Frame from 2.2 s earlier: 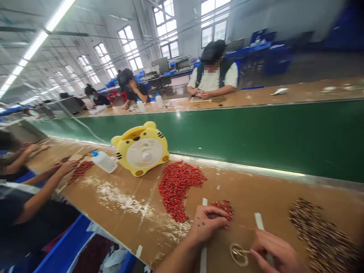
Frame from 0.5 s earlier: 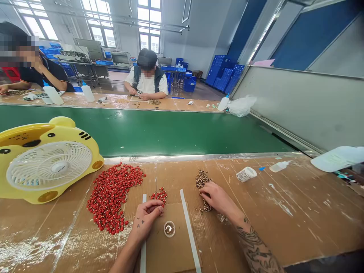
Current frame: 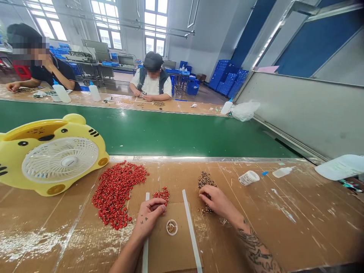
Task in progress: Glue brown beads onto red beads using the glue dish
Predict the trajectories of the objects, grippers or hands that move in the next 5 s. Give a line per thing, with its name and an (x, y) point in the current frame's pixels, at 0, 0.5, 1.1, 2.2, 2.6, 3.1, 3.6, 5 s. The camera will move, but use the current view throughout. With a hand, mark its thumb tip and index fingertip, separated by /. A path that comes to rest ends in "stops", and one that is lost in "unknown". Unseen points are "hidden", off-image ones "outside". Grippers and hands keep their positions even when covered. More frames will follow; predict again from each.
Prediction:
wooden toothpick: (172, 227) (172, 227) (172, 227) (172, 227) (172, 227) (172, 227) (171, 224) (173, 210)
red bead: (166, 204) (167, 205) (167, 206) (167, 206) (161, 195) hidden hidden hidden
left hand: (167, 205)/(166, 204) (167, 207)/(167, 205) (167, 209)/(169, 206) (167, 207)/(168, 206) (158, 196)/(162, 194) (129, 223)/(134, 220) (134, 220)/(139, 223) (167, 215)/(165, 212)
right hand: (201, 195)/(200, 198) (172, 204)/(170, 206) (172, 207)/(169, 210) (169, 206)/(167, 208) (178, 202)/(175, 204) (173, 220)/(171, 221) (172, 220)/(170, 222) (180, 207)/(179, 212)

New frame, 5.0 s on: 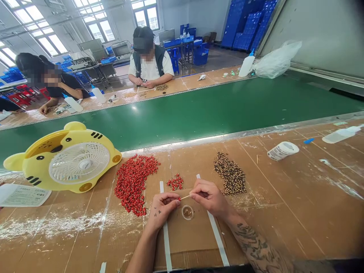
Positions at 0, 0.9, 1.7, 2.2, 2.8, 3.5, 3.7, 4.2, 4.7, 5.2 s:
wooden toothpick: (185, 197) (188, 211) stops
red bead: (180, 199) (176, 197) (177, 198) (176, 197) (176, 196) (177, 196) (177, 196) (178, 198) (169, 187) hidden
brown bead: hidden hidden hidden (182, 189) (178, 193) (178, 195) (179, 195) (179, 197) hidden hidden
left hand: (180, 202)/(179, 198) (176, 198)/(175, 195) (177, 199)/(176, 196) (177, 199)/(176, 196) (176, 197)/(177, 194) (177, 197)/(180, 195) (177, 198)/(180, 195) (176, 199)/(180, 198) (166, 190)/(171, 190) (137, 211)/(142, 207)
right hand: (191, 195)/(192, 199) (198, 194)/(200, 196) (217, 191)/(214, 194) (186, 190)/(182, 193) (179, 194)/(177, 191) (180, 195)/(178, 195) (179, 196)/(179, 195) (179, 198)/(179, 197) (192, 185)/(190, 184) (191, 209)/(189, 209)

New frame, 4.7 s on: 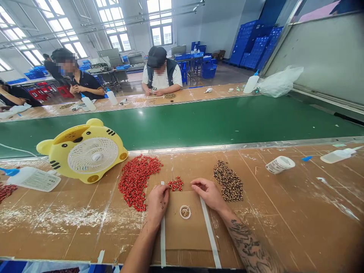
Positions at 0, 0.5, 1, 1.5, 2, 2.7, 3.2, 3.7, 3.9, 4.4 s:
wooden toothpick: (185, 211) (185, 211) (186, 210) (186, 210) (185, 211) (186, 210) (186, 196) (185, 196) (184, 196) (186, 211)
left hand: (167, 190)/(171, 190) (139, 205)/(143, 202) (144, 207)/(150, 208) (145, 206)/(149, 205) (150, 203)/(156, 205) (176, 196)/(177, 194) (179, 198)/(179, 197) (179, 198)/(179, 196) (179, 197)/(179, 195) (177, 196)/(177, 194)
right hand: (192, 186)/(190, 186) (190, 208)/(188, 208) (187, 207)/(189, 211) (186, 207)/(189, 210) (187, 211)/(188, 214) (187, 209)/(194, 215) (192, 193)/(193, 199) (188, 194)/(191, 200) (189, 193)/(194, 201) (211, 190)/(210, 192)

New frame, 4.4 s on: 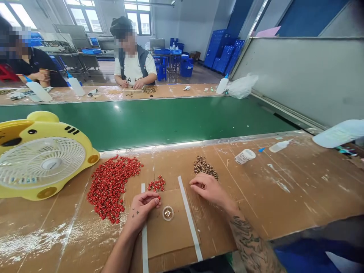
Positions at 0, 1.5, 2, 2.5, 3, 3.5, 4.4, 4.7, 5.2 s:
red bead: (159, 199) (157, 198) (157, 195) (157, 197) (157, 198) (158, 198) (152, 190) hidden hidden
brown bead: hidden (167, 191) (159, 196) (158, 196) (158, 197) (159, 198) hidden hidden hidden
left hand: (158, 199)/(158, 196) (158, 198)/(158, 196) (156, 198)/(156, 196) (156, 198)/(158, 197) (155, 199)/(158, 198) (157, 201)/(158, 199) (149, 194)/(153, 194) (128, 199)/(133, 198) (122, 204)/(126, 207)
right hand: (192, 187)/(191, 189) (173, 191)/(168, 194) (159, 196)/(162, 196) (158, 198)/(157, 199) (160, 198)/(158, 199) (160, 197)/(158, 199) (174, 185)/(171, 185) (172, 203)/(170, 203) (170, 207)/(169, 212)

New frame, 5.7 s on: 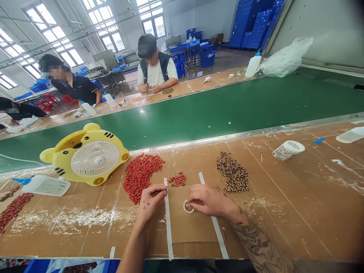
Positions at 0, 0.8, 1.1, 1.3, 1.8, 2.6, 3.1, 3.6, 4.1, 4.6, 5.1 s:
wooden toothpick: (188, 205) (189, 204) (189, 205) (190, 199) (186, 194) (190, 206) stops
red bead: (167, 190) (178, 198) (179, 196) (180, 196) (180, 197) (180, 195) (179, 196) (177, 193) (178, 193) (178, 193) (179, 195)
left hand: (166, 192)/(167, 190) (179, 201)/(177, 196) (179, 198)/(179, 195) (180, 198)/(180, 196) (180, 199)/(180, 196) (180, 197)/(179, 196) stops
right hand: (191, 203)/(190, 207) (189, 203)/(192, 207) (191, 204)/(195, 207) (192, 196)/(195, 201) (190, 191)/(192, 196) (220, 178)/(217, 181) (216, 178)/(213, 182) (180, 192)/(178, 194) (180, 192)/(180, 197) (180, 193)/(177, 195) (181, 195)/(180, 198)

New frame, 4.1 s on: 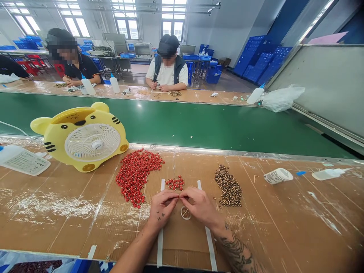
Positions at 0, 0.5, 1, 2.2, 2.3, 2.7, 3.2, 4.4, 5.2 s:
wooden toothpick: (186, 212) (186, 212) (186, 212) (186, 210) (186, 210) (186, 210) (186, 211) (187, 199) (189, 210)
red bead: hidden hidden hidden (143, 199) (146, 199) (158, 198) (175, 198) (179, 200) (178, 200)
left hand: (178, 198)/(182, 198) (177, 199)/(180, 198) (177, 200)/(179, 200) (141, 198)/(143, 198) (144, 198)/(146, 199) (150, 195)/(153, 194) (177, 200)/(174, 196) (179, 202)/(179, 200) (178, 201)/(178, 200)
right hand: (182, 196)/(180, 201) (181, 198)/(177, 199) (180, 199)/(179, 203) (190, 208)/(188, 211) (190, 208)/(189, 211) (189, 207)/(190, 211) (189, 209)/(194, 215) (194, 197)/(195, 204) (195, 203)/(202, 210)

